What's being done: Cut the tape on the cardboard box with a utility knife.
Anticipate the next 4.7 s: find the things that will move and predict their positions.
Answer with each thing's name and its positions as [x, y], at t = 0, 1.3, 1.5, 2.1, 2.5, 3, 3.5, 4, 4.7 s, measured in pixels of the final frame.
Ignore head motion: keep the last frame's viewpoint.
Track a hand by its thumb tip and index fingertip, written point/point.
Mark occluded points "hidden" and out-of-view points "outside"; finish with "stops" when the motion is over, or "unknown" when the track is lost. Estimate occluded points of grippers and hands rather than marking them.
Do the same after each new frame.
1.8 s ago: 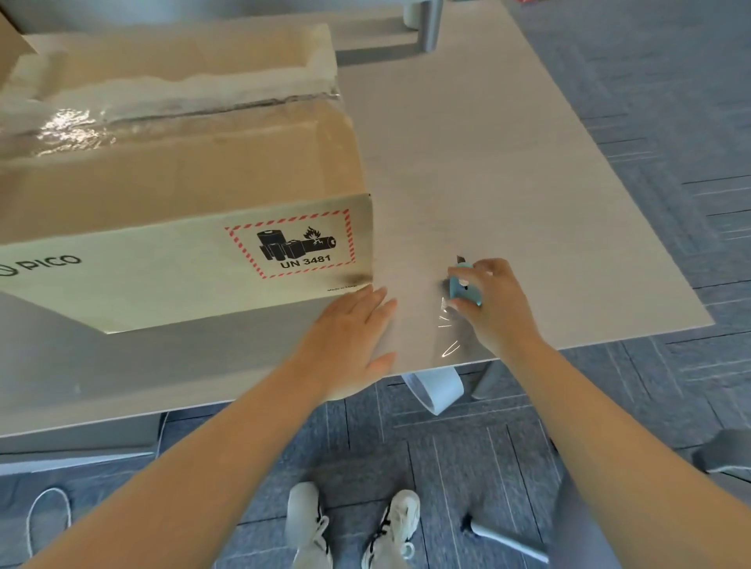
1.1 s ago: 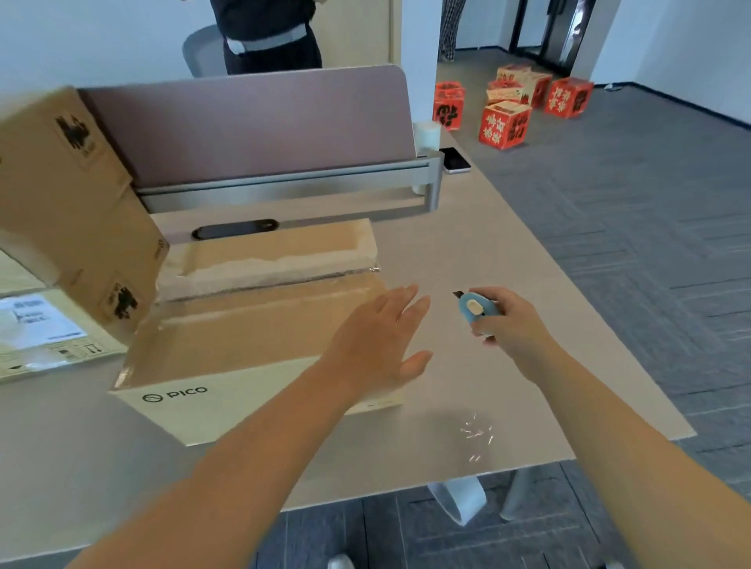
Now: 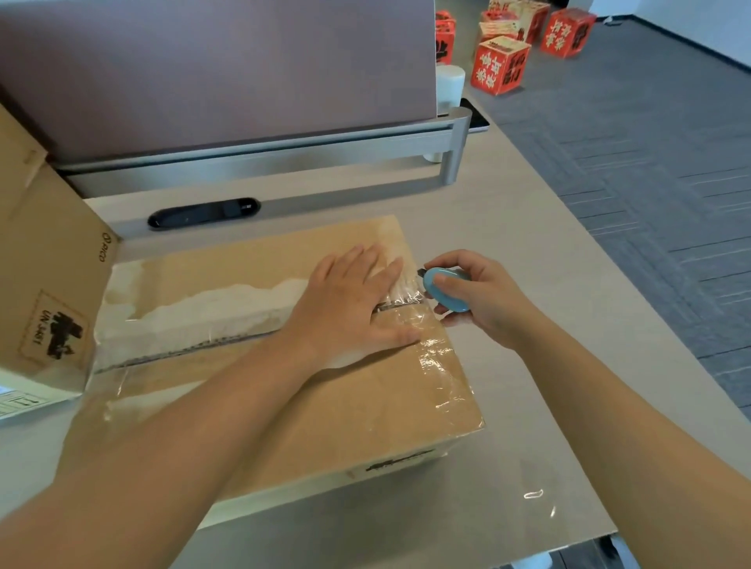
small blue utility knife: [445, 287] [453, 315] [457, 318] [464, 333] [468, 344] [509, 330] [275, 321] [138, 343] [129, 351]
left hand: [427, 329]/[402, 249] [420, 328]/[405, 250] [421, 329]/[405, 250] [421, 329]/[403, 250] [424, 335]/[405, 252] [405, 334]/[370, 254] [175, 376]/[157, 275] [125, 392]/[139, 289] [128, 390]/[142, 288]
right hand: [429, 275]/[424, 270] [434, 302]/[426, 304] [437, 305]/[429, 310] [444, 320]/[431, 322] [450, 327]/[437, 329] [493, 310]/[483, 306] [252, 312]/[256, 284] [128, 343]/[108, 328] [122, 349]/[107, 334]

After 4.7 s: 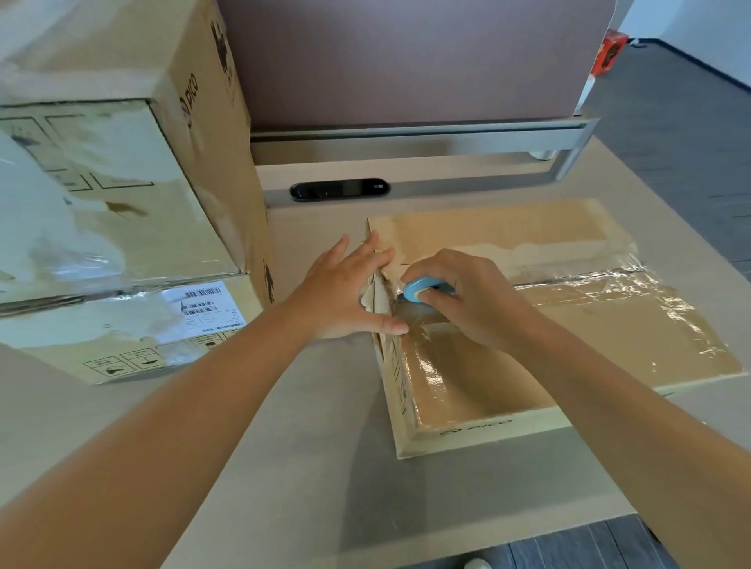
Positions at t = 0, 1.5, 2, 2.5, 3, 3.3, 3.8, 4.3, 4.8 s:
small blue utility knife: [422, 289] [490, 283] [539, 276] [550, 277] [614, 268] [641, 266] [682, 259] [648, 291] [604, 300]
brown PICO cardboard box: [534, 319] [534, 319] [534, 319] [534, 319] [534, 319] [534, 319] [534, 319] [525, 331] [514, 322]
left hand: [406, 324]/[397, 241] [478, 328]/[449, 238] [512, 315]/[454, 249] [561, 313]/[512, 233] [579, 308]/[519, 242] [620, 311]/[560, 237] [622, 306]/[560, 235] [564, 328]/[525, 237] [534, 315]/[493, 238]
right hand: [419, 286]/[397, 274] [506, 272]/[467, 271] [557, 267]/[517, 267] [565, 267]/[528, 267] [626, 260]/[590, 260] [653, 257]/[617, 258] [679, 255]/[652, 245] [632, 269]/[656, 261] [588, 281]/[597, 270]

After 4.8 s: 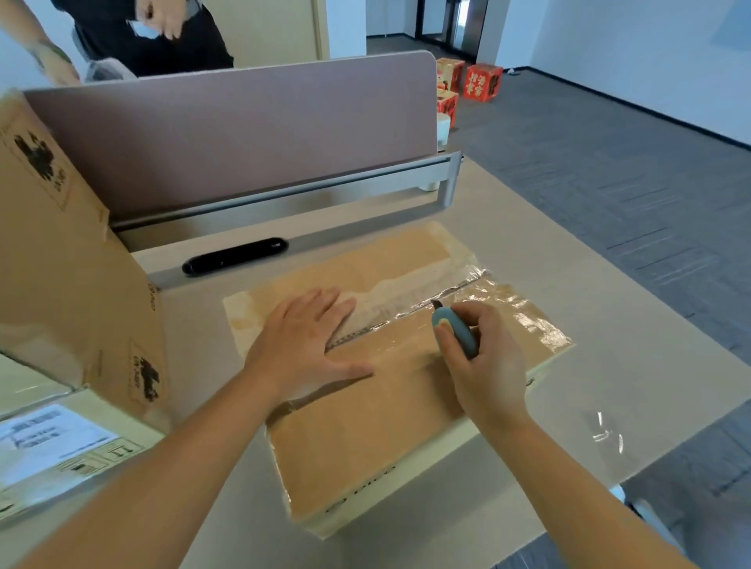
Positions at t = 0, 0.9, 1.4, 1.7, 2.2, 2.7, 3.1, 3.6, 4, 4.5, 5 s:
small blue utility knife: [454, 331] [523, 325] [518, 289] [628, 298] [609, 343] [592, 350] [590, 355] [588, 354] [579, 366] [569, 383] [694, 381]
brown PICO cardboard box: [381, 370] [420, 334] [394, 320] [421, 304] [435, 303] [422, 299] stops
left hand: [375, 368]/[358, 287] [478, 360]/[435, 277] [465, 321]/[405, 274] [515, 290]/[441, 266] [576, 315]/[549, 267] [552, 317]/[552, 276] [553, 318]/[553, 275] [555, 316]/[552, 276] [555, 317]/[552, 275] [550, 314]/[552, 276] [558, 314]/[544, 282]
right hand: [435, 316]/[445, 303] [492, 313]/[513, 302] [493, 279]/[501, 266] [592, 282]/[615, 272] [590, 323]/[607, 321] [582, 332]/[590, 323] [584, 337]/[585, 325] [581, 336]/[578, 327] [571, 347]/[567, 339] [553, 362]/[553, 357] [673, 357]/[689, 348]

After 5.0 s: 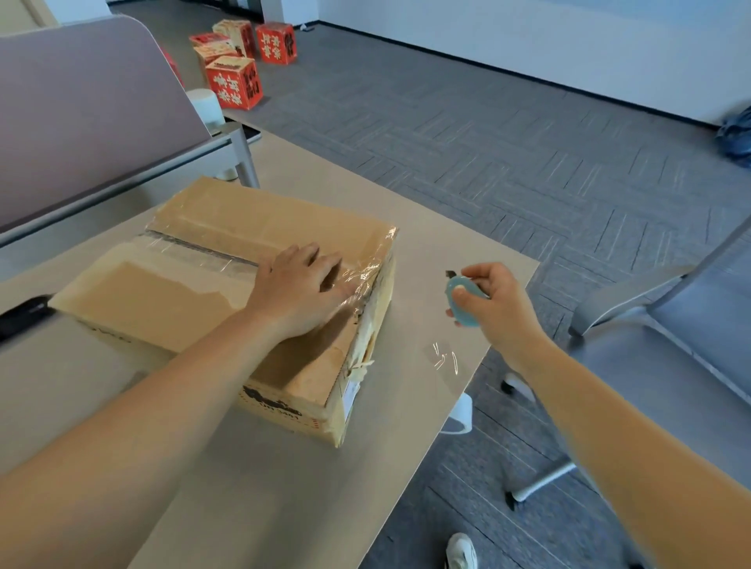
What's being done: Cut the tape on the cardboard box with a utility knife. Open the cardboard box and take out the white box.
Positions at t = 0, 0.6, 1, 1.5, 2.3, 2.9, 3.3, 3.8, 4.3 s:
small blue utility knife: [466, 300] [462, 299] [440, 357] [446, 354] stops
brown PICO cardboard box: [235, 299] [235, 299] [235, 299] [235, 299] [261, 306] [244, 322] [247, 325] [251, 321] [252, 337]
left hand: [356, 281]/[342, 251] [465, 340]/[429, 327] [430, 406]/[396, 373] [459, 342]/[425, 299] [358, 348]/[273, 299] [294, 378]/[235, 354] [265, 384]/[207, 311] [264, 401]/[93, 406] [232, 408]/[162, 493]
right hand: [451, 283]/[458, 272] [453, 295]/[449, 286] [433, 355]/[425, 350] [435, 286]/[420, 265] [361, 305]/[339, 248] [329, 323]/[317, 273] [336, 307]/[287, 280] [360, 266]/[354, 204] [344, 303]/[363, 280]

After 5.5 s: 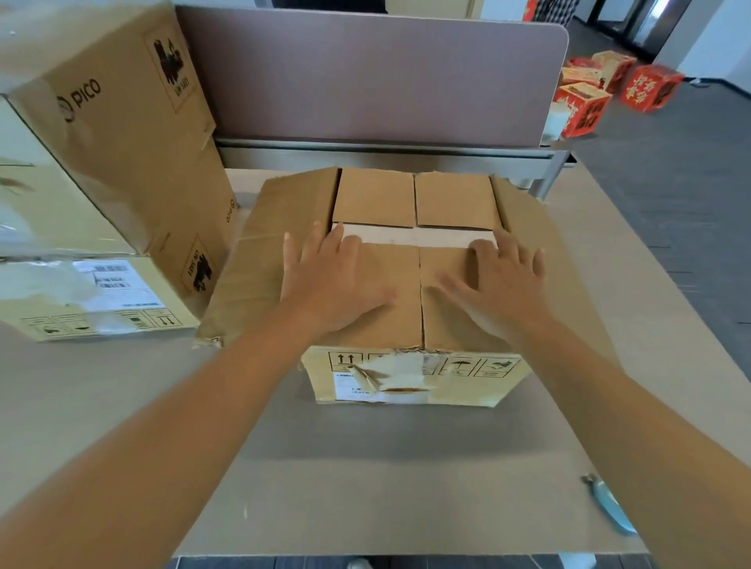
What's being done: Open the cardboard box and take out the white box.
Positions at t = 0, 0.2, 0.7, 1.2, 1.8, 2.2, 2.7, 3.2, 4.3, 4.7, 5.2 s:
brown PICO cardboard box: [411, 287] [415, 303] [439, 397] [423, 343] [413, 322] [412, 313] [411, 294] [416, 239] [380, 332] stops
white box: [417, 237] [417, 237] [417, 237] [417, 237] [417, 237] [417, 237] [417, 237] [417, 237] [417, 237] [412, 297] [415, 283]
left hand: [399, 285]/[359, 235] [414, 279]/[359, 209] [405, 504]/[344, 439] [404, 388]/[366, 342] [395, 259]/[378, 234] [388, 251]/[384, 215] [388, 239]/[384, 205] [398, 159]/[377, 112] [380, 243]/[342, 206] [371, 233]/[339, 257] [353, 231]/[343, 219]
right hand: [433, 269]/[468, 241] [460, 265]/[496, 219] [523, 438]/[529, 438] [479, 368]/[480, 360] [441, 256]/[453, 243] [439, 240]/[454, 202] [440, 217]/[454, 180] [449, 179]/[467, 141] [436, 249]/[469, 223] [434, 252]/[467, 278] [467, 241]/[466, 228]

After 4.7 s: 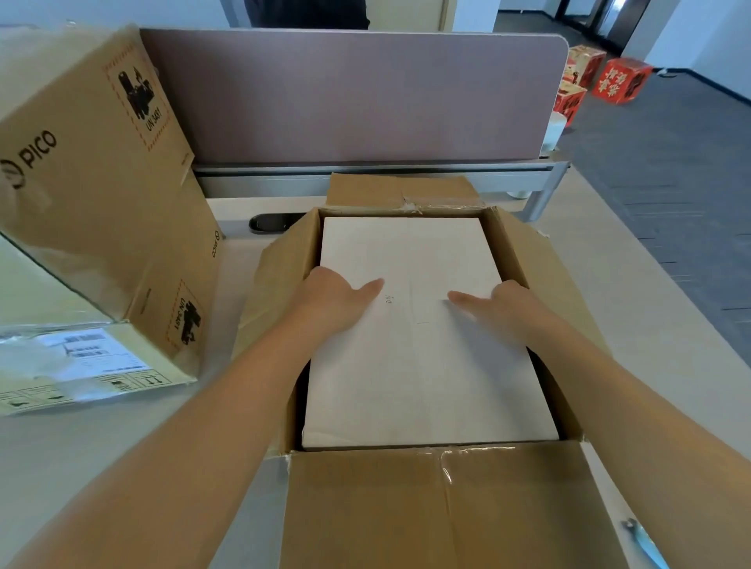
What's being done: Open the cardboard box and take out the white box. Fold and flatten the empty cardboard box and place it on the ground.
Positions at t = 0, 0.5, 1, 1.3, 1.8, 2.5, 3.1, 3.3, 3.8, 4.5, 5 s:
white box: [417, 323] [424, 308] [423, 304] [416, 281] [510, 135] outside [682, 273] [670, 255] [664, 243] [687, 259] [687, 259]
left hand: [378, 274]/[343, 300] [360, 278]/[347, 262] [340, 298]/[333, 232] [317, 271]/[326, 226] [366, 148]/[334, 60] [750, 210]/[685, 178] [641, 254]/[613, 239] [627, 236]/[594, 228] [631, 225]/[590, 214] [497, 363]/[476, 292] outside/[356, 473]
right hand: [448, 291]/[487, 319] [490, 285]/[487, 270] [505, 299]/[518, 247] [519, 304]/[496, 243] [623, 170]/[616, 105] outside [742, 265]/[728, 250] [727, 242]/[722, 227] [719, 225]/[713, 225] [593, 320]/[578, 287] outside/[482, 470]

